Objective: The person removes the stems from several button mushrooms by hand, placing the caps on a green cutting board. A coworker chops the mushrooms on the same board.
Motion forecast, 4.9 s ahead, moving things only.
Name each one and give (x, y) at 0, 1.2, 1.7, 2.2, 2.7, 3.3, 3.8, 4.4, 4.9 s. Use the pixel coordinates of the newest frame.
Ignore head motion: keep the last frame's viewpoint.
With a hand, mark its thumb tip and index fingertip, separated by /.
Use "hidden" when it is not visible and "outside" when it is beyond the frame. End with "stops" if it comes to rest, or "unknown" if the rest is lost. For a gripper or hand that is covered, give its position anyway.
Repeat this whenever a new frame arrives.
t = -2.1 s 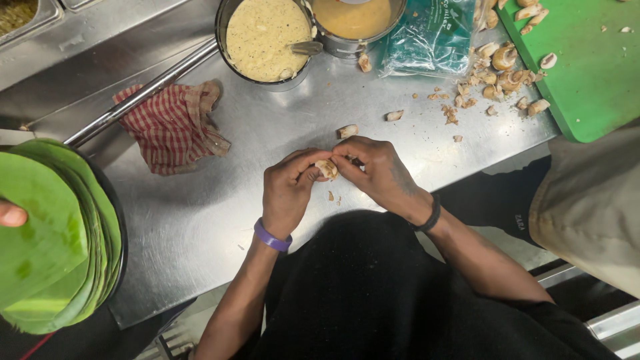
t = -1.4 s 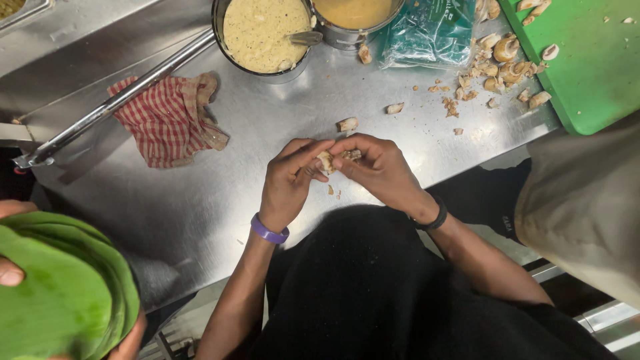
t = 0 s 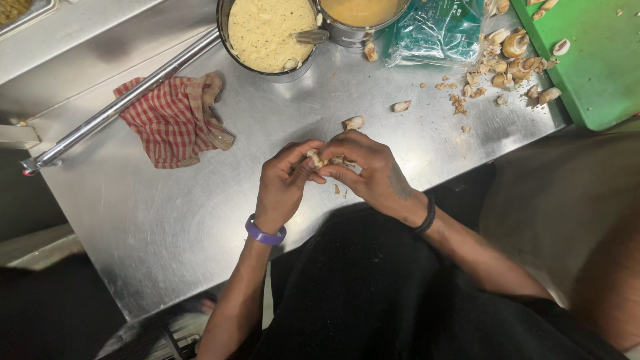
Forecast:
left hand: (315, 159)/(321, 142) (315, 152)/(318, 128) (313, 155)/(321, 131) (328, 172)/(326, 134) (326, 170)/(324, 134) (331, 174)/(322, 135) (333, 173)/(321, 136) (334, 173)/(321, 131) (329, 176)/(320, 133)
right hand: (323, 174)/(322, 157) (336, 152)/(331, 145) (349, 151)/(343, 150) (330, 169)/(328, 155) (329, 168)/(330, 155) (333, 163)/(329, 151) (333, 166)/(333, 159) (330, 172)/(328, 162) (328, 169)/(324, 150)

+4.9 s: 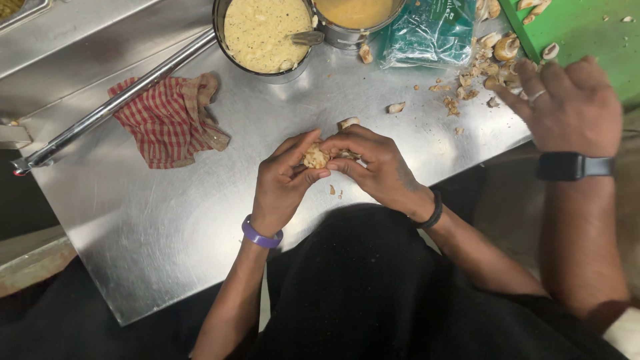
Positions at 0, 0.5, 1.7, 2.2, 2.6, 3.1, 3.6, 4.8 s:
peeled button mushroom cap: (315, 157) (310, 152) (338, 151) (329, 145) (327, 150) (326, 146) (328, 141) (325, 148)
left hand: (329, 174)/(319, 130) (325, 168)/(315, 128) (332, 152)/(334, 135) (322, 144)/(327, 137) (320, 145)/(325, 141) (320, 144)/(320, 142) (321, 145)/(317, 143) (323, 155)/(321, 136)
right hand: (328, 166)/(324, 147) (326, 164)/(327, 152) (353, 150)/(348, 137) (338, 148)/(334, 144) (343, 149)/(332, 144) (337, 155)/(330, 146) (336, 152)/(328, 140) (338, 154)/(329, 149)

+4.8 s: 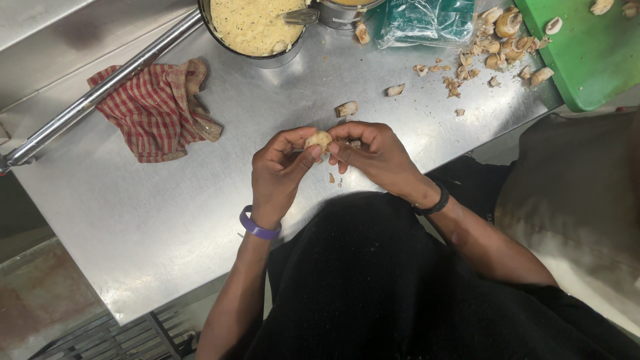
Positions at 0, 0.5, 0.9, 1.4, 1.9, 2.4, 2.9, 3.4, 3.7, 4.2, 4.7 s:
peeled button mushroom cap: (319, 142) (325, 150) (331, 157) (315, 148) (376, 122) outside outside outside stops
brown button mushroom: hidden hidden hidden hidden hidden outside outside outside outside outside (440, 104)
left hand: (317, 150)/(314, 130) (321, 154)/(319, 138) (323, 151)/(331, 141) (330, 154)/(327, 136) (387, 135)/(384, 110) (542, 27)/outside outside outside outside outside (438, 91)/(448, 93)
right hand: (332, 148)/(323, 144) (338, 155)/(329, 146) (359, 150)/(354, 155) (424, 95)/(419, 90) (447, 120)/(444, 118) (454, 121)/(456, 122) (453, 115)/(456, 109) (452, 113)/(455, 108) (452, 113)/(454, 108) (454, 116)/(456, 111) (454, 123)/(448, 112)

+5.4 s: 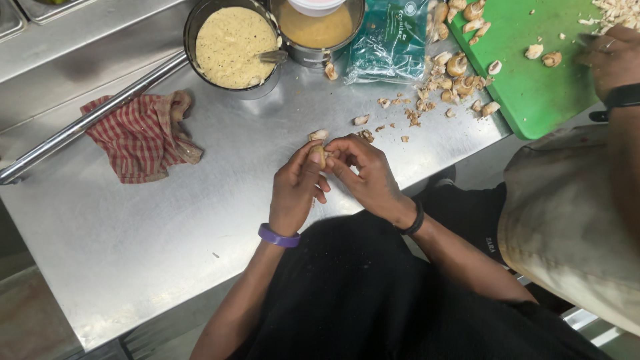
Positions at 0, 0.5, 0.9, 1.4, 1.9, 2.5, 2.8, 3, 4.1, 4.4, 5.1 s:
brown button mushroom: (319, 156) (316, 150) (313, 146) (311, 141) (304, 143) (303, 148) hidden hidden (343, 102) (351, 92) (415, 15)
teal plastic tray with clear wrap: (391, 35) (391, 35) (391, 35) (393, 37) outside (387, 84) (268, 93) (240, 97) (236, 112) stops
small button mushroom: hidden hidden hidden hidden hidden outside outside outside (418, 34) (403, 97) (450, 93)
thick white mushroom stem: (317, 135) (317, 135) (317, 135) (317, 135) (317, 135) (317, 135) (317, 135) (317, 135) (366, 100) (383, 94) (383, 94)
left hand: (317, 155)/(324, 143) (296, 156)/(311, 166) (288, 152)/(305, 161) (316, 144)/(313, 121) (312, 148)/(310, 124) (308, 151)/(307, 124) (310, 164)/(304, 145) (325, 156)/(322, 134) (336, 117)/(338, 92) (350, 104)/(344, 85) (400, 83)/(397, 86)
right hand: (326, 163)/(326, 150) (305, 174)/(304, 162) (302, 177)/(301, 157) (408, 87)/(420, 44) (462, 14)/(466, 4) (407, 132)/(407, 135) (323, 166)/(321, 154) (285, 152)/(278, 139) (409, 48)/(409, 48) (384, 116)/(385, 110) (403, 121)/(405, 112)

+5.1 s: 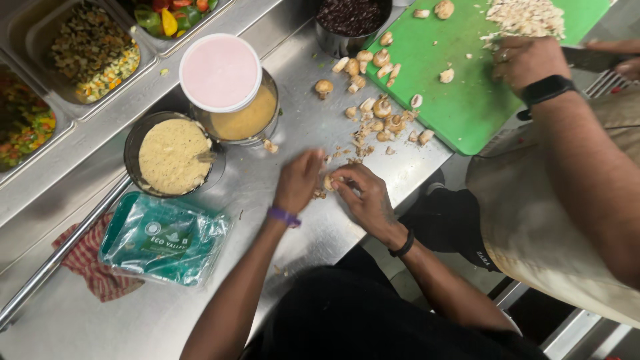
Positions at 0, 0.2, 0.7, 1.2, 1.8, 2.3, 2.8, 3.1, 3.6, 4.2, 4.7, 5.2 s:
small button mushroom: (330, 183) (283, 214) (256, 250) (254, 248) (257, 241) (256, 241) (259, 240) (258, 243) (261, 248) (251, 241) (250, 245) (258, 248)
short mushroom stem: hidden hidden hidden (254, 207) (271, 205) stops
left hand: (320, 149)/(321, 149) (280, 191)/(299, 206) (260, 214)/(277, 222) (254, 213)/(286, 215) (274, 220)/(279, 213) (279, 225)/(278, 212) (280, 228)/(274, 212) (281, 230)/(275, 215) (279, 236)/(278, 220) (270, 229)/(264, 215) (273, 230)/(268, 225) (273, 233)/(269, 222)
right hand: (329, 186)/(328, 177) (290, 213)/(289, 202) (273, 239)/(271, 228) (285, 202)/(279, 195) (276, 224)/(274, 214) (279, 220)/(276, 212) (280, 222)/(277, 214) (282, 219)/(280, 216) (292, 208)/(286, 210) (275, 227)/(273, 217) (274, 226)/(271, 217) (281, 218)/(278, 218)

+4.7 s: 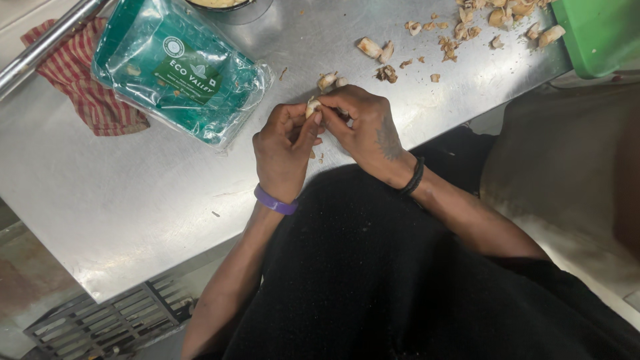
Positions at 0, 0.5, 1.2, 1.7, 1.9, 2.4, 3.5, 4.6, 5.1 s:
small button mushroom: (313, 107) (318, 118) (317, 119) (308, 107) (315, 106) (317, 108) (321, 107) (317, 107) (319, 115)
left hand: (318, 116)/(311, 108) (315, 120)/(314, 105) (316, 125)/(312, 106) (310, 111)/(309, 95) (316, 113)/(314, 98) (319, 115)/(311, 105) (326, 116)/(317, 99) (320, 113)/(314, 108) (316, 117)/(315, 104)
right hand: (320, 111)/(320, 98) (328, 106)/(324, 105) (326, 113)/(322, 112) (318, 114)/(317, 102) (321, 108)/(323, 95) (327, 104)/(326, 98) (326, 107)/(329, 95) (324, 111)/(324, 100) (333, 103)/(327, 101)

